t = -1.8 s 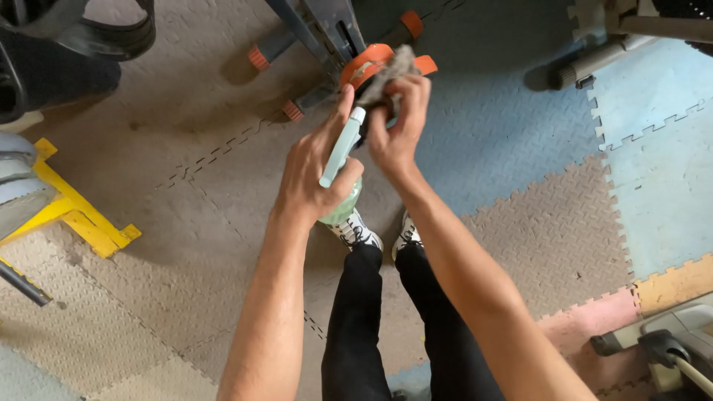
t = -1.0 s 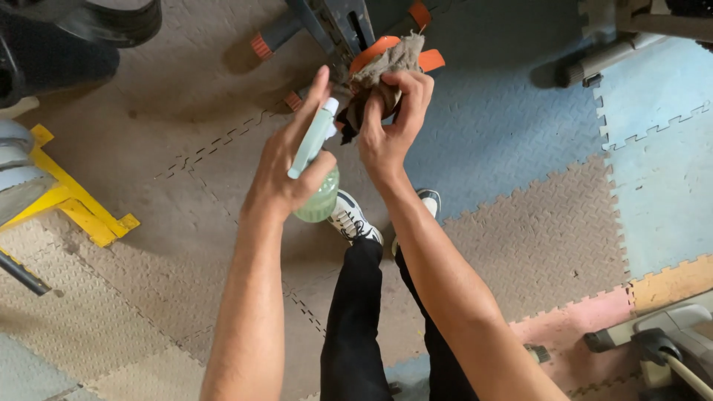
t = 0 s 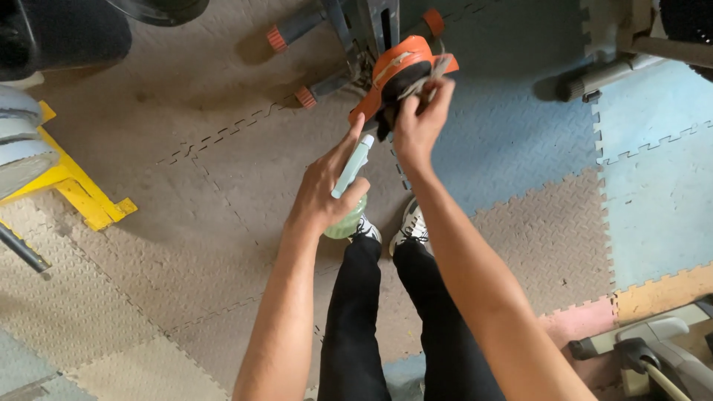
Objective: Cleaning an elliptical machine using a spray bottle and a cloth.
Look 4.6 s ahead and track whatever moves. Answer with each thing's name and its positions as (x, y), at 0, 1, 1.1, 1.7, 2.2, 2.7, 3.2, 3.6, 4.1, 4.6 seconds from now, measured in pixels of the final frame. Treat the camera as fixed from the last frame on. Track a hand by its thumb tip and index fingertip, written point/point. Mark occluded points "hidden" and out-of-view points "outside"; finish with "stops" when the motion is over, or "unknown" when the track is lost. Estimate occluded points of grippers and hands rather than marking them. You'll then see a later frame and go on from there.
pale green spray bottle: (349, 190) (377, 179) (370, 184) (351, 179) (335, 182) (318, 187) (309, 186) (303, 203) (217, 383) hidden
gray-brown cleaning cloth: (410, 91) (351, 138) (371, 117) (407, 11) (391, 29) (377, 66) (355, 78) (358, 57) (541, 225) outside
left hand: (360, 182)/(355, 115) (393, 166)/(376, 105) (387, 170)/(363, 111) (362, 171)/(338, 103) (347, 174)/(320, 108) (325, 172)/(301, 121) (317, 176)/(292, 125) (310, 192)/(306, 144) (232, 380)/(246, 277) unknown
right hand: (418, 99)/(425, 86) (384, 115)/(376, 117) (382, 110)/(385, 109) (424, 49)/(411, 11) (410, 58)/(402, 26) (369, 105)/(357, 85) (365, 106)/(350, 90) (367, 112)/(334, 90) (602, 217)/(560, 151) unknown

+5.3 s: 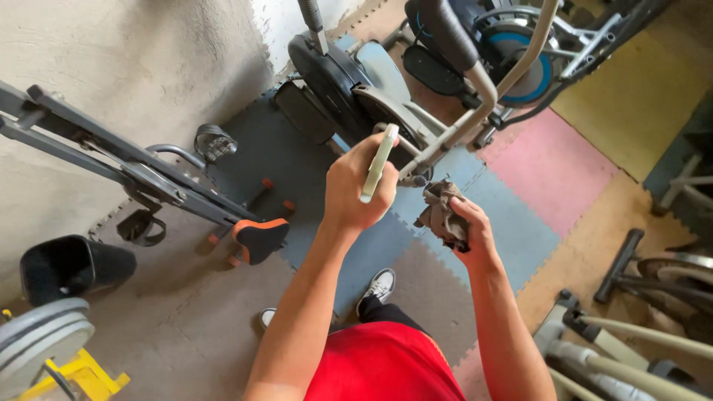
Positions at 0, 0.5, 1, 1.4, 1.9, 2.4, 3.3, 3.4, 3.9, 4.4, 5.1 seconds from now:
pale green spray bottle: (377, 172) (460, 129) (434, 103) (416, 107) (465, 84) (493, 80) (485, 97) (488, 100) (500, 112) (497, 115) (496, 132)
gray-brown cleaning cloth: (443, 214) (483, 169) (551, 16) outside outside (463, 5) (494, 52) (509, 71) (486, 54) (500, 96) (505, 64)
left hand: (383, 158)/(391, 138) (465, 116)/(475, 85) (437, 91)/(451, 48) (420, 101)/(431, 57) (467, 79)/(468, 39) (490, 69)/(485, 35) (482, 88)/(479, 57) (489, 92)/(482, 64) (503, 106)/(494, 85) (500, 113)/(494, 93) (500, 131)/(493, 113)
right hand: (455, 198)/(434, 198) (494, 153)/(474, 152) (573, 36)/(584, 6) outside outside (459, 34)/outside (495, 59)/(495, 29) (513, 78)/(504, 57) (497, 23)/(478, 50) (507, 107)/(501, 81) (504, 69)/(504, 43)

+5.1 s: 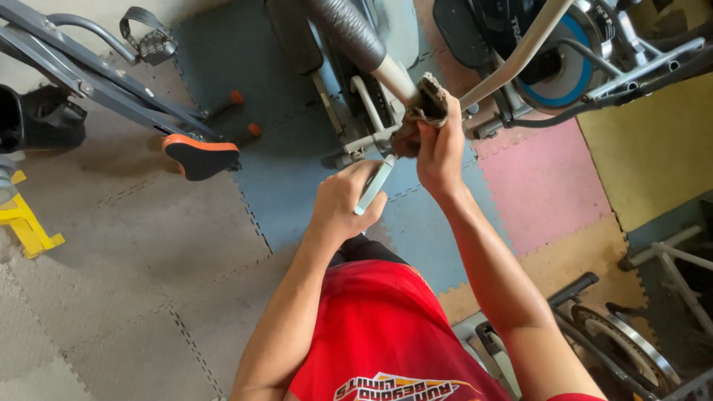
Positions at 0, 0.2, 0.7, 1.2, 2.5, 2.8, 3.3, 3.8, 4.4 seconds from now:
pale green spray bottle: (373, 189) (371, 196) (387, 195) (421, 169) (397, 182) (405, 171) (406, 157) (406, 147) (406, 150)
gray-brown cleaning cloth: (422, 114) (426, 119) (449, 102) (433, 95) (413, 107) (426, 88) (423, 109) (418, 133) (384, 119)
left hand: (377, 191)/(382, 166) (374, 196)/(378, 173) (390, 197)/(393, 178) (428, 168)/(424, 151) (401, 176)/(396, 169) (411, 169)/(405, 157) (408, 157)/(405, 154) (408, 145)/(398, 136) (412, 150)/(388, 127)
right hand: (420, 119)/(428, 89) (419, 119)/(444, 96) (459, 95)/(462, 77) (431, 100)/(455, 79) (424, 118)/(400, 110) (441, 103)/(417, 80) (422, 130)/(410, 121) (424, 134)/(416, 119) (390, 120)/(388, 123)

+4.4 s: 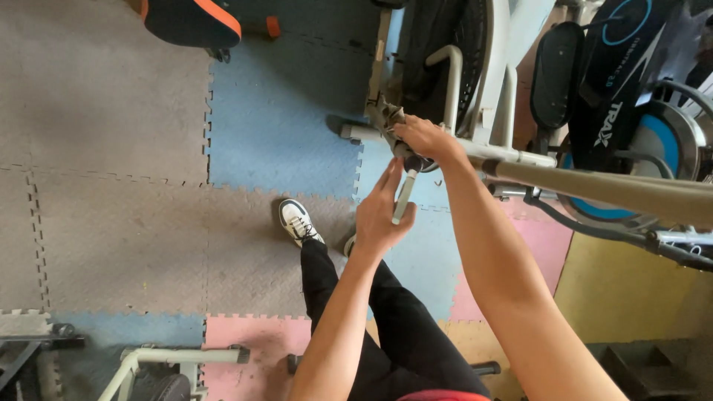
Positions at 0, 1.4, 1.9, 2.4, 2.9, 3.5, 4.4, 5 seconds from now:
pale green spray bottle: (401, 200) (393, 199) (397, 199) (395, 198) (395, 196) (364, 206) (320, 181) (329, 173)
gray-brown cleaning cloth: (396, 128) (467, 152) (468, 146) (451, 130) (440, 132) (437, 128) (416, 159) (396, 149)
left hand: (408, 205)/(397, 157) (401, 195)/(388, 159) (404, 195)/(394, 159) (401, 196)/(397, 165) (402, 195)/(396, 170) (371, 204)/(373, 200) (328, 177)/(341, 157) (334, 174)/(346, 146)
right hand: (402, 135)/(397, 134) (447, 150)/(451, 134) (453, 169)/(447, 143) (441, 130)/(441, 104) (446, 143)/(435, 118) (450, 134)/(450, 115) (403, 167)/(411, 147) (384, 153)/(391, 136)

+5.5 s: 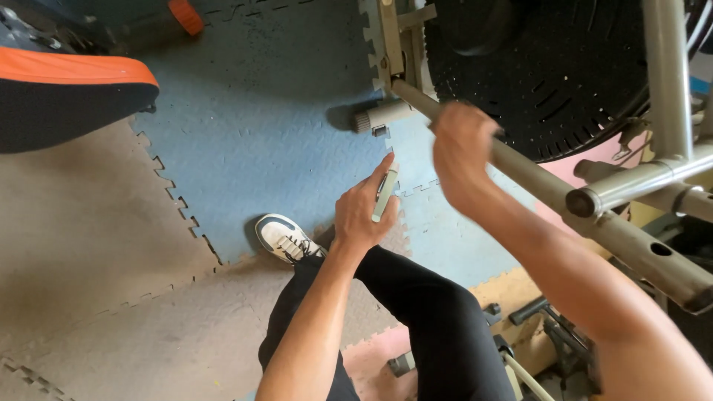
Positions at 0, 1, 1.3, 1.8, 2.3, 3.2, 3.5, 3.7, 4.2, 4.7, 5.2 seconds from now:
pale green spray bottle: (383, 200) (386, 200) (424, 240) (440, 239) (426, 143) (402, 112) (395, 93) (392, 82) (391, 89) (380, 82) (380, 74)
gray-brown cleaning cloth: (462, 116) (441, 105) (512, 174) (469, 124) (476, 130) (440, 37) (408, 71) (390, 36) (418, 107) (384, 24) (416, 75)
left hand: (390, 198)/(388, 153) (396, 198)/(391, 167) (435, 238)/(433, 198) (443, 230)/(442, 196) (438, 136)/(430, 120) (407, 108)/(409, 64) (400, 89)/(399, 52) (395, 76)/(394, 42) (395, 85)/(391, 51) (387, 72)/(383, 46) (389, 69)/(381, 38)
right hand: (459, 138)/(466, 112) (424, 139)/(420, 101) (498, 224)/(493, 183) (444, 160)/(443, 132) (445, 163)/(444, 146) (427, 72)/(428, 30) (388, 97)/(389, 54) (385, 57)/(379, 10) (392, 132)/(399, 111) (388, 55)/(379, 12) (396, 93)/(400, 67)

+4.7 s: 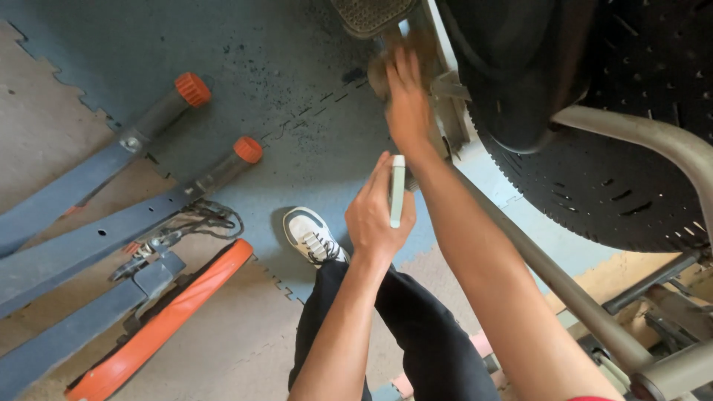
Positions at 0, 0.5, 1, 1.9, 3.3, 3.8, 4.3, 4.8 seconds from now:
pale green spray bottle: (396, 197) (394, 193) (385, 197) (360, 100) (367, 128) (375, 138) (373, 137) (389, 139)
gray-brown cleaning cloth: (396, 69) (438, 113) (412, 87) (434, 123) (395, 20) (382, 17) (358, 58) (371, 76)
left hand: (401, 188)/(393, 157) (402, 187)/(390, 153) (390, 190)/(378, 156) (364, 82)/(357, 50) (372, 111)/(358, 78) (380, 126)/(360, 94) (380, 132)/(352, 79) (394, 135)/(368, 79)
right hand: (405, 98)/(388, 59) (420, 134)/(420, 108) (417, 118)/(403, 88) (420, 137)/(418, 130) (408, 41)/(393, 28) (402, 13)/(388, 3) (368, 64)/(359, 66) (382, 82)/(381, 78)

